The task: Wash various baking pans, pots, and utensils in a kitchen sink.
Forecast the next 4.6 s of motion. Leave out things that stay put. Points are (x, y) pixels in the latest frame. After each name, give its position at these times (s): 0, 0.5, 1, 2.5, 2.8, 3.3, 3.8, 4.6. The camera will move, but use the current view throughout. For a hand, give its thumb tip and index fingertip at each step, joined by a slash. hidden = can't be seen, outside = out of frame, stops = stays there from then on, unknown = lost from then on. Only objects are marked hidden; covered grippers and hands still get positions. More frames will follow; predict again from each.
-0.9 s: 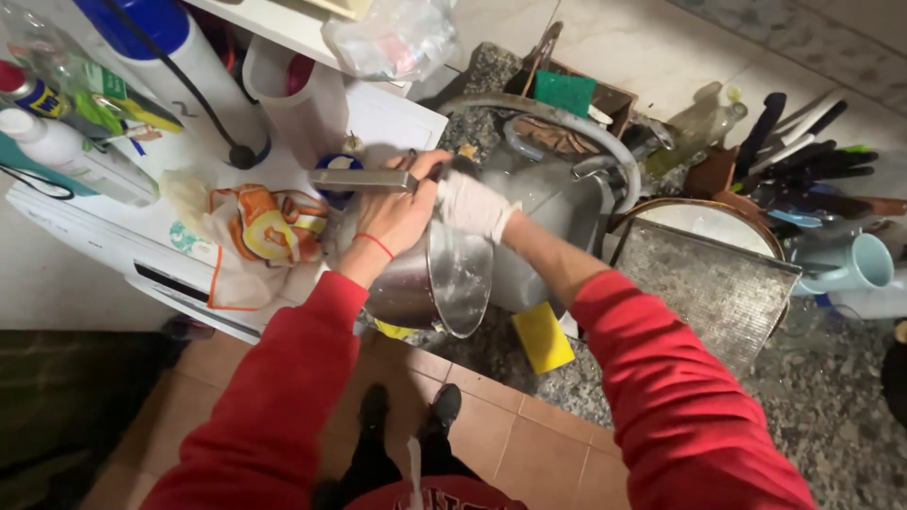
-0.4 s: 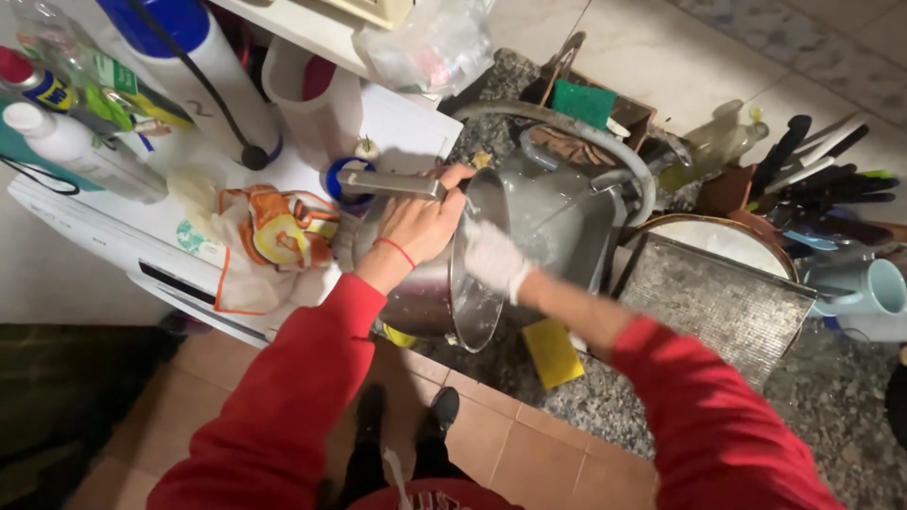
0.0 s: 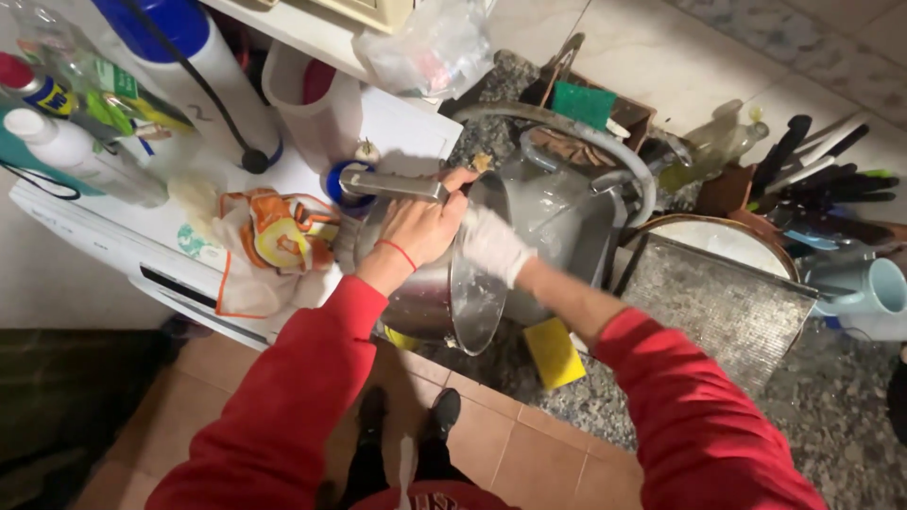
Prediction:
stainless steel pot with handle: (434, 266) (441, 271) (444, 260) (455, 261) (454, 255) (451, 250) (451, 266) (458, 268)
steel wool scourer: (469, 220) (476, 221) (465, 335) (477, 327) (506, 259) (494, 326) (478, 275) (451, 274)
left hand: (461, 196)/(473, 176) (464, 200)/(476, 181) (459, 195)/(473, 175) (460, 190)/(474, 175) (451, 186)/(465, 169) (429, 190)/(428, 192) (450, 189)/(464, 175) (463, 196)/(480, 180)
right hand: (460, 232)/(454, 224) (475, 239)/(472, 232) (455, 299)/(436, 292) (492, 330)/(474, 320) (521, 274)/(505, 263) (509, 343)/(493, 317) (487, 264)/(479, 259) (454, 277)/(449, 271)

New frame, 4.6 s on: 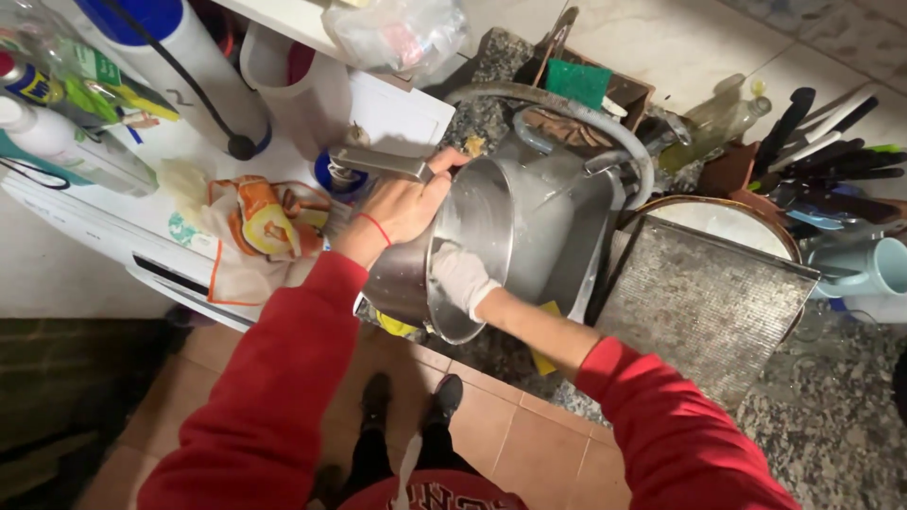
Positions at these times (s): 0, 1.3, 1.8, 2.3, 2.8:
steel wool scourer: (441, 259) hidden (426, 189) (405, 202) (417, 213)
left hand: (441, 176)/(459, 159) (422, 191)/(447, 175) (412, 183)/(432, 173) (400, 192)/(418, 178) (417, 193)/(445, 179)
right hand: (444, 262)/(439, 256) (401, 242)/(396, 243) (413, 168)/(403, 170) (410, 173)/(400, 176) (425, 185)/(426, 187)

